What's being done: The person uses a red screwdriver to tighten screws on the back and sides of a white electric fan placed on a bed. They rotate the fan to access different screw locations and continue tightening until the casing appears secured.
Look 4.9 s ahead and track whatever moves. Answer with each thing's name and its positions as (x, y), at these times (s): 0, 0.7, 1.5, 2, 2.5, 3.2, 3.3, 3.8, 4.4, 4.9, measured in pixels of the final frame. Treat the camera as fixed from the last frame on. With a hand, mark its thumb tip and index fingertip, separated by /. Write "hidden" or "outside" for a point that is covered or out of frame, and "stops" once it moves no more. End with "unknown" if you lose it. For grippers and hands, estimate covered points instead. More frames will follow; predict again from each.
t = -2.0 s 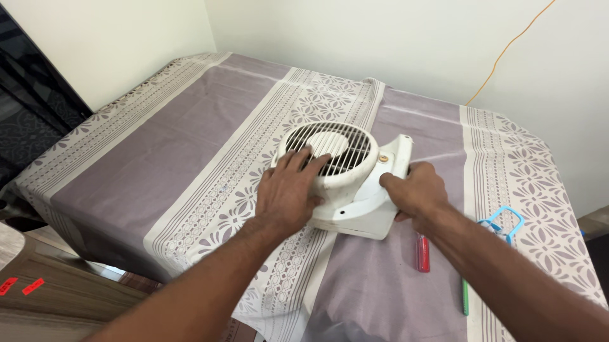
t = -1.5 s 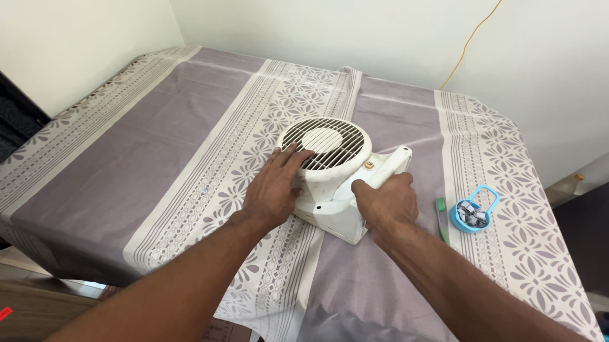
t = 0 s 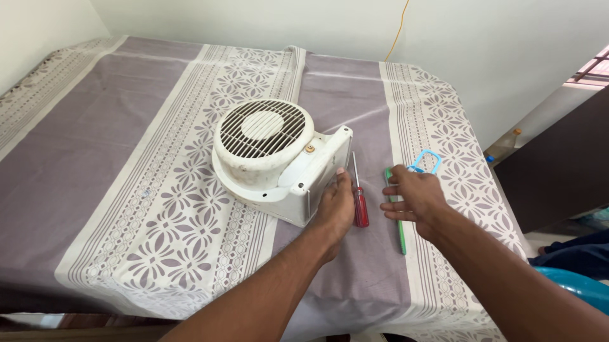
red-handled screwdriver: (360, 197) (362, 197) (372, 132) (342, 107) (338, 80) (319, 103) (315, 111) (306, 148) stops
left hand: (341, 170)/(360, 192) (338, 181)/(363, 205) (372, 150)/(358, 140) (338, 129)/(336, 120) (286, 173)/(284, 151) (303, 188)/(305, 166) (309, 187)/(309, 165) (315, 176)/(306, 167) (312, 180)/(303, 172) (310, 179)/(301, 173)
right hand: (392, 170)/(389, 183) (365, 214)/(366, 214) (382, 164)/(380, 157) (376, 116)/(370, 111) (362, 52)/(365, 42) (330, 78)/(328, 53) (325, 88)/(322, 64) (306, 143)/(298, 115) (295, 146)/(301, 121) (280, 139)/(314, 135)

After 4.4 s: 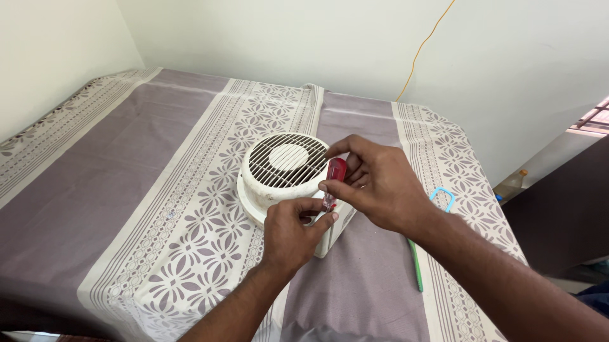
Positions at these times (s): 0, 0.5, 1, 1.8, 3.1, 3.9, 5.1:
right hand: (326, 185)/(331, 162) (311, 177)/(342, 175) (296, 168)/(333, 175) (344, 173)/(322, 148) (311, 153)/(342, 174) (331, 170)/(316, 143) (309, 162)/(348, 170)

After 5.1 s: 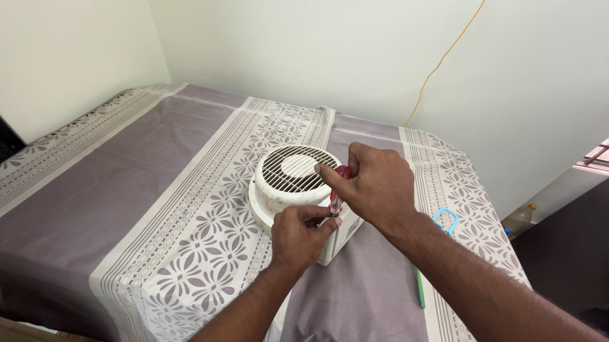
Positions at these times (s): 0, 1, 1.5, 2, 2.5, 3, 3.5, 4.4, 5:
right hand: (320, 171)/(356, 181) (334, 191)/(328, 168) (325, 188)/(351, 184) (316, 178)/(344, 194) (343, 179)/(337, 159) (336, 185)/(345, 177) (330, 174)/(352, 192) (345, 176)/(337, 153) (342, 181)/(332, 169)

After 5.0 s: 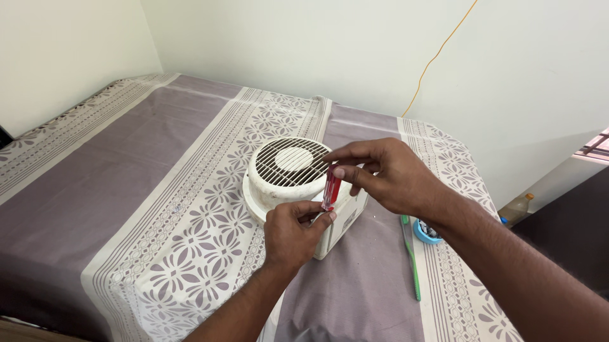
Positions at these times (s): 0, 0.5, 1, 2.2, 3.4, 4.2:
right hand: (337, 174)/(326, 161) (327, 176)/(333, 168) (322, 165)/(351, 178) (335, 171)/(323, 163) (326, 161)/(345, 177) (334, 146)/(341, 149)

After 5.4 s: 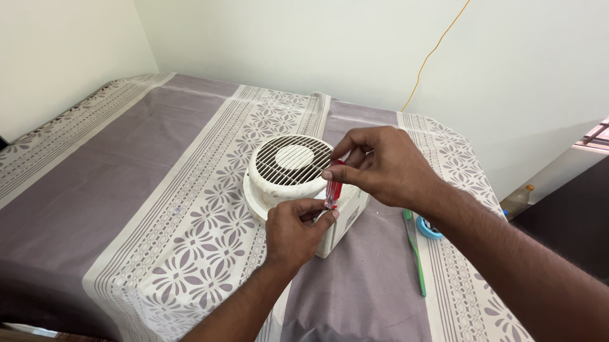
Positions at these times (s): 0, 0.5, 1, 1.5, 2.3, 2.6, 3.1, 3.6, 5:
right hand: (329, 173)/(338, 161) (319, 169)/(348, 173) (318, 159)/(350, 178) (317, 163)/(347, 182) (336, 174)/(321, 161) (333, 177)/(332, 166) (324, 174)/(348, 177) (307, 167)/(343, 178) (331, 185)/(326, 167)

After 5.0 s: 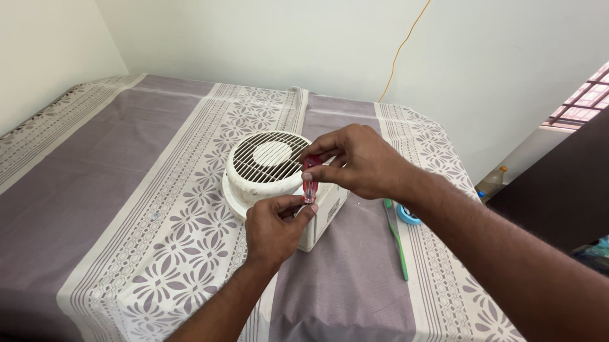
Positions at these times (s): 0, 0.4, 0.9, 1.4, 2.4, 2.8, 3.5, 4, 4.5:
right hand: (308, 177)/(303, 160) (296, 173)/(323, 173) (286, 158)/(318, 176) (302, 165)/(323, 145) (309, 166)/(301, 154) (298, 169)/(314, 159) (293, 153)/(323, 168) (314, 162)/(303, 141) (305, 168)/(310, 154)

